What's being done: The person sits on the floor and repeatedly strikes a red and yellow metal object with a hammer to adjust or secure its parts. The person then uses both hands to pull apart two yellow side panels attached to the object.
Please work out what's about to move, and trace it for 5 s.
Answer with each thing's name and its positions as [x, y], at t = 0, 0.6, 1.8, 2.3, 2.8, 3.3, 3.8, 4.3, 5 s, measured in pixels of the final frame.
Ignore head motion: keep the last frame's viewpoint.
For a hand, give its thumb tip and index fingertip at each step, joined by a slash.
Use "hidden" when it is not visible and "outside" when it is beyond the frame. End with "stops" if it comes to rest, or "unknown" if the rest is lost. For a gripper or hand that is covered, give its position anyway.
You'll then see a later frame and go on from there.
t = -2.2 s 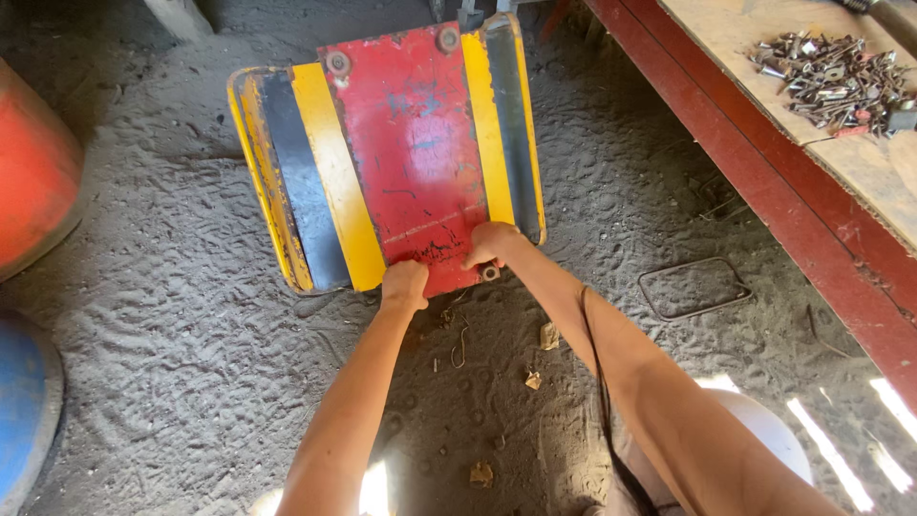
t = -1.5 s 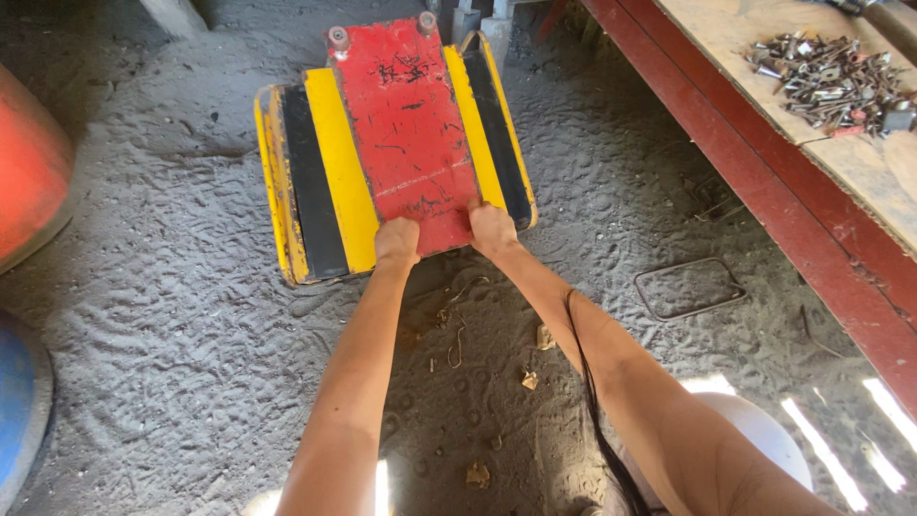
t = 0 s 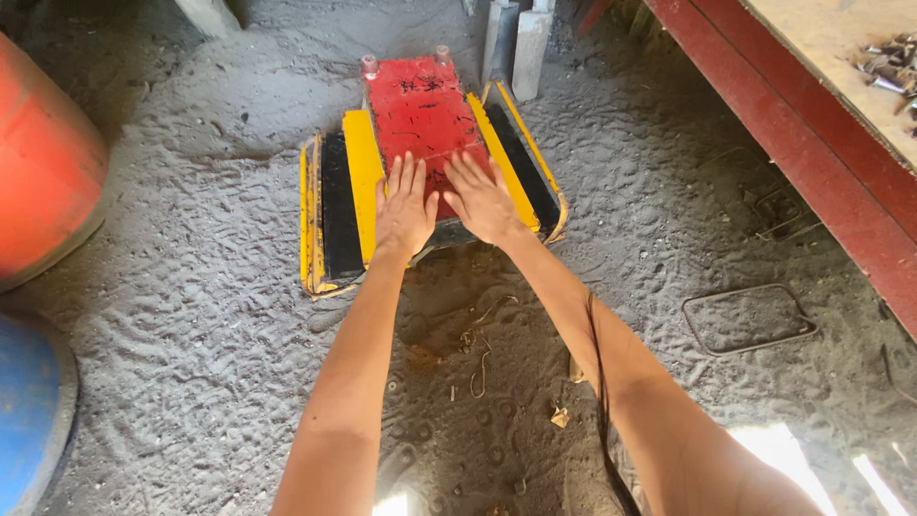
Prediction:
left hand: [436, 197]/[419, 164] [425, 210]/[402, 182] [412, 209]/[406, 191] [413, 210]/[406, 194] [412, 210]/[406, 194] [413, 211]/[409, 195] [416, 210]/[411, 194] [416, 215]/[407, 192] [779, 32]/[781, 5]
right hand: [448, 203]/[451, 170] [446, 197]/[443, 170] [435, 212]/[438, 177] [444, 204]/[444, 177] [436, 217]/[437, 183] [464, 186]/[465, 154] [472, 189]/[480, 158] [466, 208]/[466, 177] outside

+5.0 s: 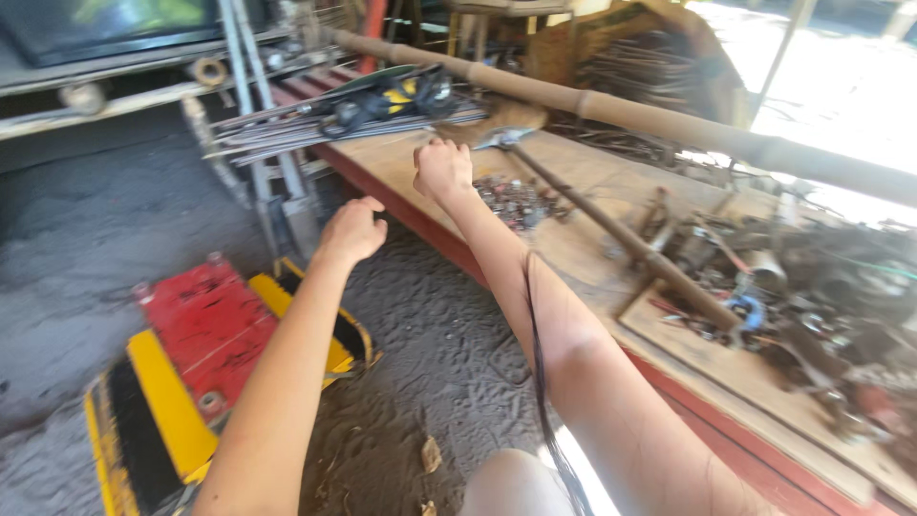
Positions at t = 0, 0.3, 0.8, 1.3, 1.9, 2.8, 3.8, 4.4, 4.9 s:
straw broom with wooden handle: [570, 198] [559, 203] [541, 187] [489, 102] [285, 301] [402, 340] [389, 322] [284, 372] [166, 414]
left hand: [382, 223]/[378, 207] [404, 217]/[399, 206] [407, 215]/[400, 194] [360, 226]/[352, 204] [236, 371]/[226, 351] [254, 434]/[243, 415] [262, 432]/[250, 414] [249, 434]/[238, 413] [190, 402]/[220, 406]
right hand: [427, 173]/[421, 167] [517, 166]/[526, 153] [541, 182]/[543, 181] [490, 114]/[505, 109] [303, 315]/[302, 318] [411, 371]/[414, 371] [395, 355]/[390, 355] [310, 379]/[307, 378] [196, 436]/[199, 423]

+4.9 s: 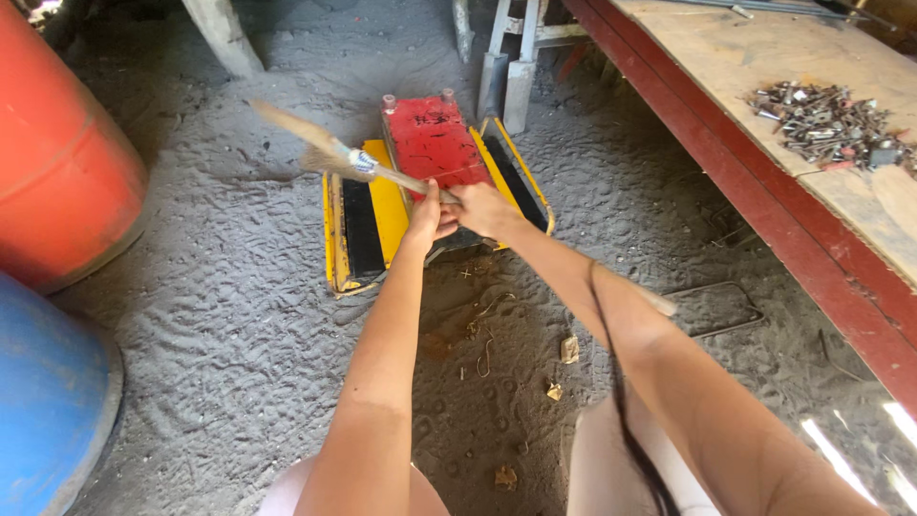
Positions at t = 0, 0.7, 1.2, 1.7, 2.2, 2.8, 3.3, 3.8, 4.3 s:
straw broom with wooden handle: [415, 186] [382, 228] [412, 163] [473, 128] [540, 180] [541, 178] [556, 212] [541, 200] [469, 183]
left hand: [433, 186]/[447, 201] [357, 201]/[366, 210] [365, 195]/[372, 201] [395, 192]/[399, 199] [443, 202]/[446, 211] [468, 211]/[468, 219] [469, 217]/[469, 221] [472, 217]/[470, 223] [421, 213]/[422, 218]
right hand: [450, 208]/[451, 200] [407, 255]/[398, 238] [437, 206]/[434, 176] [487, 165]/[485, 140] [545, 203]/[546, 201] [543, 215]/[542, 206] [568, 239]/[562, 228] [548, 212]/[544, 208] [492, 207]/[481, 191]

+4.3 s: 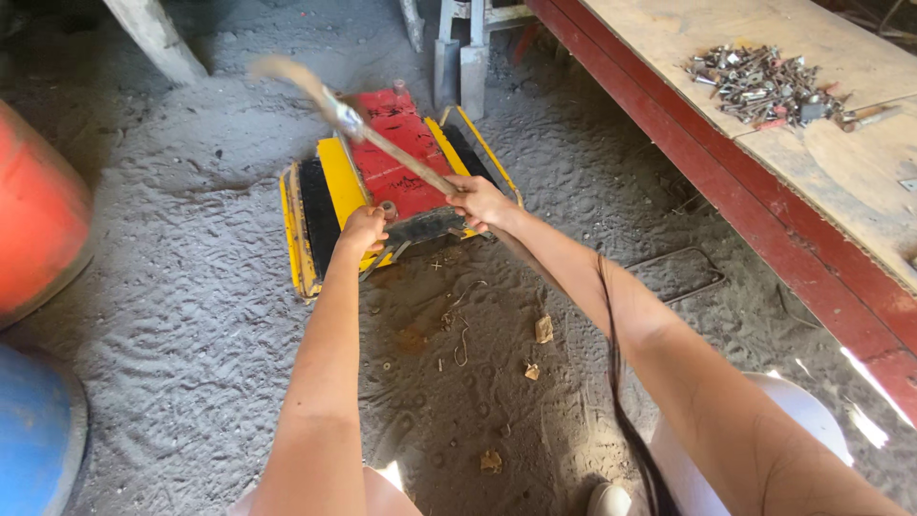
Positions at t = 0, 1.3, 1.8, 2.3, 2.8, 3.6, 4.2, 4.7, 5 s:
straw broom with wooden handle: [423, 172] [361, 244] [371, 229] [432, 183] [489, 223] [510, 244] [508, 241] [519, 238] [494, 274]
left hand: [381, 206]/[383, 212] [301, 217]/[304, 221] [318, 208]/[333, 224] [411, 165]/[421, 177] [396, 186]/[404, 189] [407, 209]/[399, 215] [405, 270]/[390, 278] [420, 311]/[421, 310] [419, 302]/[424, 301]
right hand: [448, 194]/[436, 179] [414, 260]/[400, 249] [419, 252]/[401, 240] [442, 203]/[434, 205] [508, 257]/[508, 248] [530, 269]/[529, 260] [527, 262]/[525, 254] [539, 263]/[534, 242] [512, 296]/[513, 276]

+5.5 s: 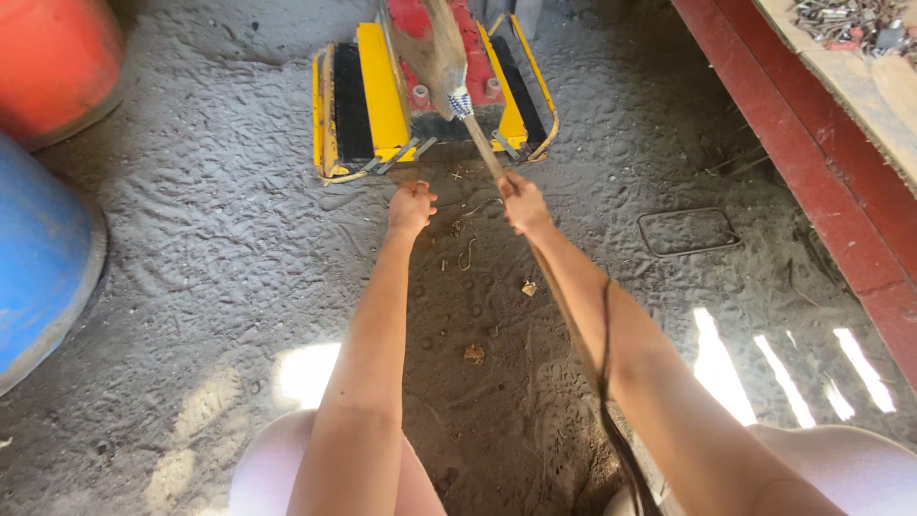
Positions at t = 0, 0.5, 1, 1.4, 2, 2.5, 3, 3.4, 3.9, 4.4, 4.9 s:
straw broom with wooden handle: [490, 158] [484, 181] [498, 165] [551, 159] [555, 181] [555, 179] [537, 153] [535, 133] [554, 128] [549, 122] [592, 169]
left hand: [422, 182]/[426, 185] [419, 181]/[425, 185] [416, 178]/[422, 179] [413, 179]/[420, 179] [420, 171]/[429, 170] [437, 167]/[446, 167] [466, 175]/[473, 175] [477, 177]/[482, 176] [477, 177]/[484, 175] stops
right hand: [499, 175]/[500, 166] [497, 206]/[493, 193] [506, 192]/[505, 181] [558, 182]/[562, 172] [564, 213]/[562, 219] [561, 203]/[556, 196] [544, 180]/[543, 166] [541, 155]/[537, 147] [547, 142]/[546, 140] [555, 134]/[551, 126] [594, 195]/[596, 185]

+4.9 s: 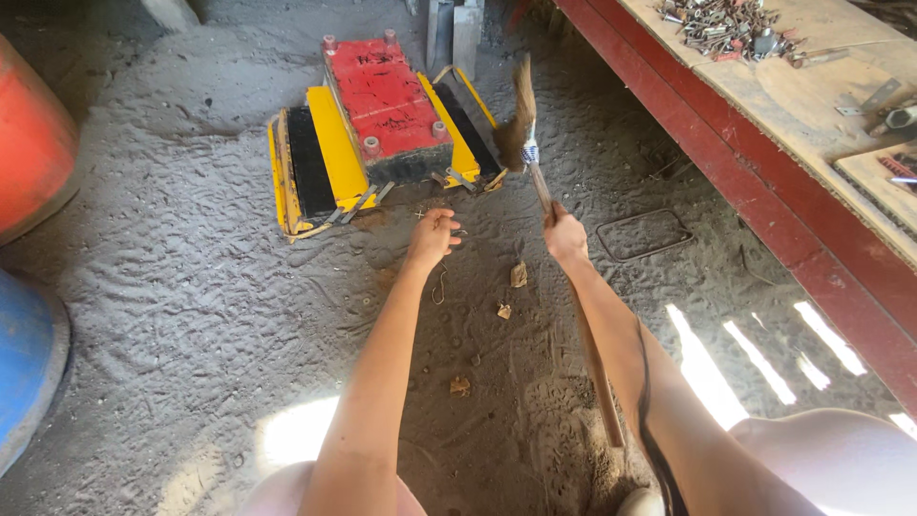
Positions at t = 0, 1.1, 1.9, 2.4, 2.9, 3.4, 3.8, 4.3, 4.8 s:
straw broom with wooden handle: [543, 193] [435, 246] [390, 235] [421, 172] [440, 163] [455, 194] [480, 179] [480, 193] [481, 215]
left hand: [444, 218]/[451, 214] [353, 199]/[355, 191] [217, 210]/[216, 194] [243, 206]/[242, 192] [282, 190]/[288, 181] [341, 190]/[347, 183] [373, 196]/[377, 187] [385, 197]/[390, 191] [379, 204]/[384, 197]
right hand: [549, 217]/[550, 208] [453, 280]/[450, 259] [410, 259]/[406, 245] [434, 206]/[434, 184] [460, 203]/[448, 180] [470, 210]/[470, 195] [489, 204]/[489, 192] [494, 213]/[489, 206] [494, 244]/[496, 233]

